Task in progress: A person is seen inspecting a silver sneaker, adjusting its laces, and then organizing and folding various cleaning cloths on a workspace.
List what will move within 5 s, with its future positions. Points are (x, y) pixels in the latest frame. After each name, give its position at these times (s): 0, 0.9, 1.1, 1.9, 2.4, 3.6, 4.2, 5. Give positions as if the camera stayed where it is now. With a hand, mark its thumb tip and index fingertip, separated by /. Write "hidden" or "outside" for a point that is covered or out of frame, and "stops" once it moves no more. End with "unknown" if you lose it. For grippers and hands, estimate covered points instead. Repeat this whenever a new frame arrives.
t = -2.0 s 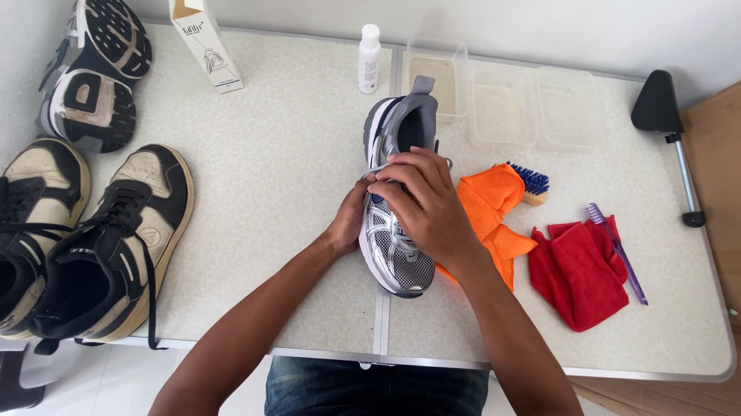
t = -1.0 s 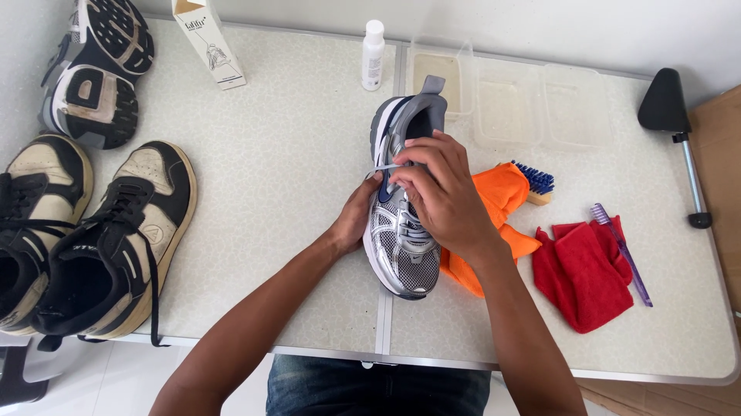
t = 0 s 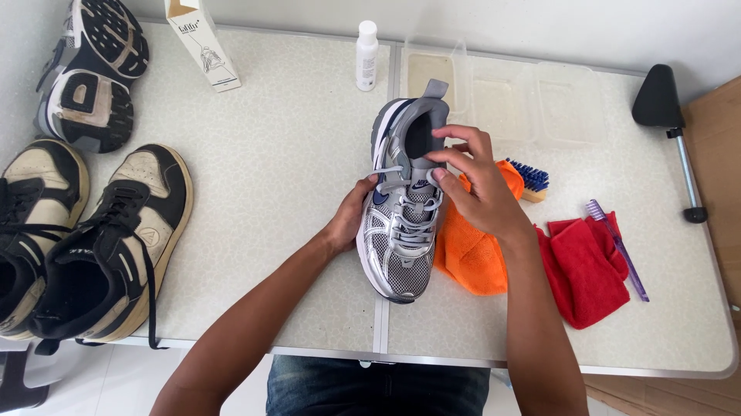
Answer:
left hand: (380, 171)/(404, 184) (381, 164)/(407, 177) (380, 163)/(406, 177) (379, 162)/(408, 177) (380, 161)/(409, 177) (380, 174)/(392, 169) (380, 173)/(397, 169) (379, 172)/(397, 173)
right hand: (437, 172)/(422, 165) (427, 173)/(420, 132) (419, 175)/(406, 130) (422, 177)/(402, 136) (415, 179)/(393, 142) (425, 143)/(411, 144) (433, 161)/(423, 150) (429, 168)/(430, 172)

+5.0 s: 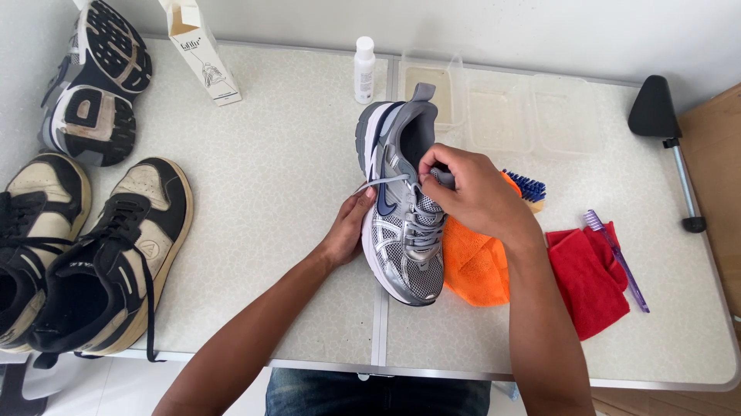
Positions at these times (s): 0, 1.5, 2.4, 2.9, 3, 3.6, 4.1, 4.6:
left hand: (375, 184)/(394, 185) (373, 173)/(399, 185) (374, 172)/(404, 187) (376, 168)/(406, 186) (376, 167)/(407, 185) (375, 170)/(407, 188) (369, 179)/(401, 192) (367, 181)/(399, 191)
right hand: (424, 181)/(425, 185) (419, 181)/(406, 181) (426, 178)/(406, 156) (428, 176)/(410, 144) (428, 179)/(411, 145) (425, 186)/(410, 150) (454, 153)/(441, 148) (459, 189)/(446, 186)

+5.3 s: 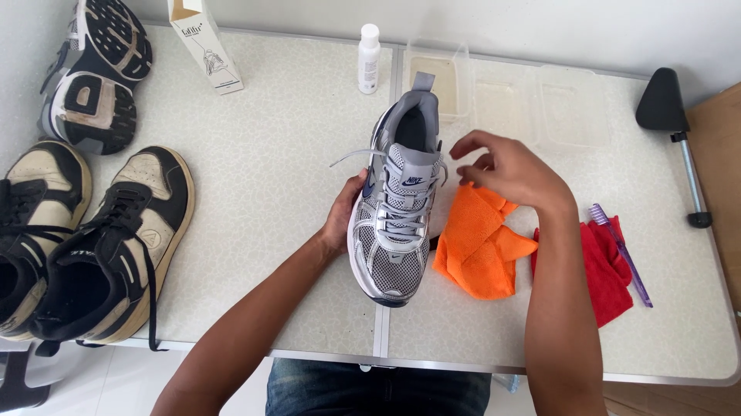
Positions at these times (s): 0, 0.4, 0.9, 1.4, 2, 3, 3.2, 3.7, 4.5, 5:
silver Nike sneaker: (397, 196) (401, 197) (403, 200) (404, 196) (400, 194) (398, 196) (399, 182) (399, 188) (380, 206) (414, 164)
left hand: (366, 170)/(400, 181) (373, 165)/(406, 179) (376, 163)/(406, 178) (376, 168)/(396, 178) (374, 161)/(401, 176) (368, 168)/(402, 180) (366, 162)/(398, 165) (368, 165)/(398, 170) (361, 161)/(393, 174) (300, 137)/(371, 150)
right hand: (467, 173)/(452, 157) (419, 150)/(415, 151) (415, 159)/(412, 173) (416, 153)/(429, 169) (418, 159)/(416, 169) (435, 166)/(421, 158) (456, 146)/(447, 116) (436, 191)/(436, 148) (464, 161)/(436, 149) (511, 157)/(502, 134)

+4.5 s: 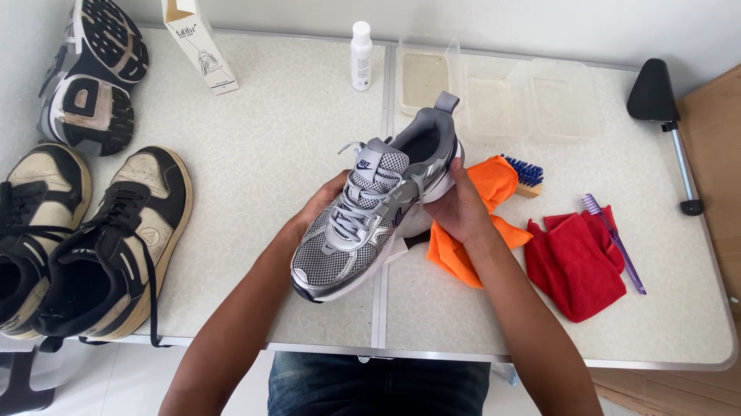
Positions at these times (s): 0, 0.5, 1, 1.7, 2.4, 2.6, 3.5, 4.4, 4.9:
silver Nike sneaker: (373, 201) (404, 159) (418, 141) (402, 134) (394, 133) (394, 133) (415, 134) (419, 153) (395, 157)
left hand: (352, 156)/(384, 169) (292, 135)/(362, 147) (369, 178)/(334, 136) (339, 163)/(329, 139) (317, 157)/(325, 136) (316, 157)/(325, 136) (279, 155)/(332, 128) (303, 137)/(344, 139) (281, 132)/(317, 132)
right hand: (454, 155)/(427, 145) (499, 149)/(491, 128) (509, 156)/(493, 141) (505, 162)/(484, 133) (475, 181)/(497, 148) (475, 181)/(497, 149) (507, 171)/(509, 139) (524, 156)/(506, 137) (503, 166)/(496, 140)

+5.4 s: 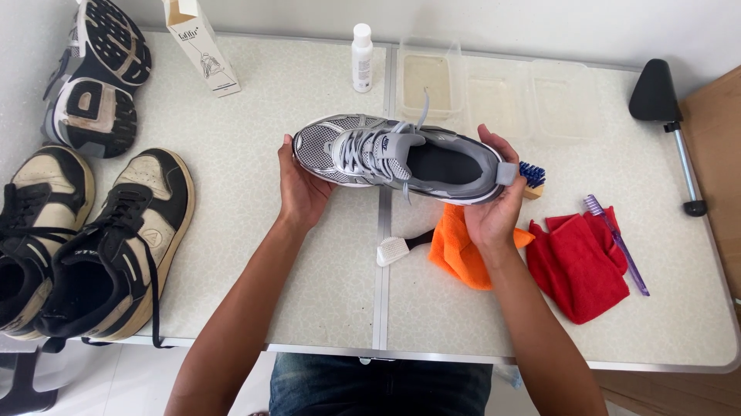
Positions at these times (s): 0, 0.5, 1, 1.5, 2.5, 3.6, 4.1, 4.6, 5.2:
silver Nike sneaker: (399, 157) (396, 176) (280, 172) (244, 184) stops
orange cloth: (463, 243) (463, 243) (463, 243) (466, 234) (459, 235) (430, 183) (414, 173) (400, 213) (400, 189)
left hand: (286, 132)/(322, 130) (291, 156)/(318, 153) (209, 244)/(218, 220) (188, 260)/(188, 238) (367, 263)/(353, 205) (347, 102)/(358, 96) (327, 183)/(331, 169) (331, 257)/(335, 251) (338, 157)/(327, 156)
right hand: (513, 164)/(499, 137) (506, 154)/(485, 138) (472, 157)/(465, 142) (450, 180)/(471, 166) (489, 206)/(486, 209) (500, 167)/(498, 164) (520, 191)/(504, 176) (497, 248)/(493, 238) (458, 161)/(469, 130)

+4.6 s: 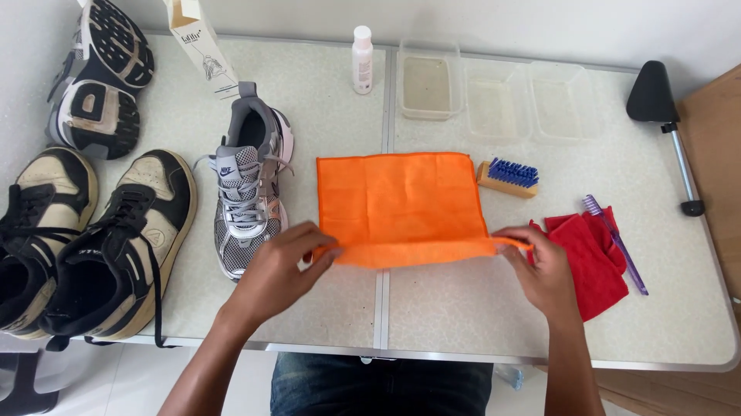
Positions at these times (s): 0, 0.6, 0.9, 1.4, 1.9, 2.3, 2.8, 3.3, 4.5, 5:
orange cloth: (402, 210) (401, 187) (401, 187) (396, 189) (397, 187) (399, 186) (399, 187) (400, 188) (366, 190) (372, 186)
wooden brush with blue bristles: (508, 177) (508, 177) (508, 177) (508, 177) (529, 175) (532, 176) (540, 178) stops
left hand: (334, 255)/(338, 248) (340, 156)/(329, 155) (342, 171)/(328, 149) (382, 214)/(368, 177) (389, 218)/(379, 180) (388, 217)/(380, 181) (387, 215)/(378, 181) (386, 214)/(378, 182) (384, 215)/(376, 184) (390, 228)/(394, 219)
right hand: (498, 245)/(494, 236) (458, 159)/(469, 129) (455, 166)/(464, 125) (424, 195)/(432, 164) (447, 177)/(469, 145) (455, 177)/(482, 143) (466, 183)/(491, 137) (466, 187)/(495, 150) (396, 170)/(413, 124) (415, 184)/(429, 152)

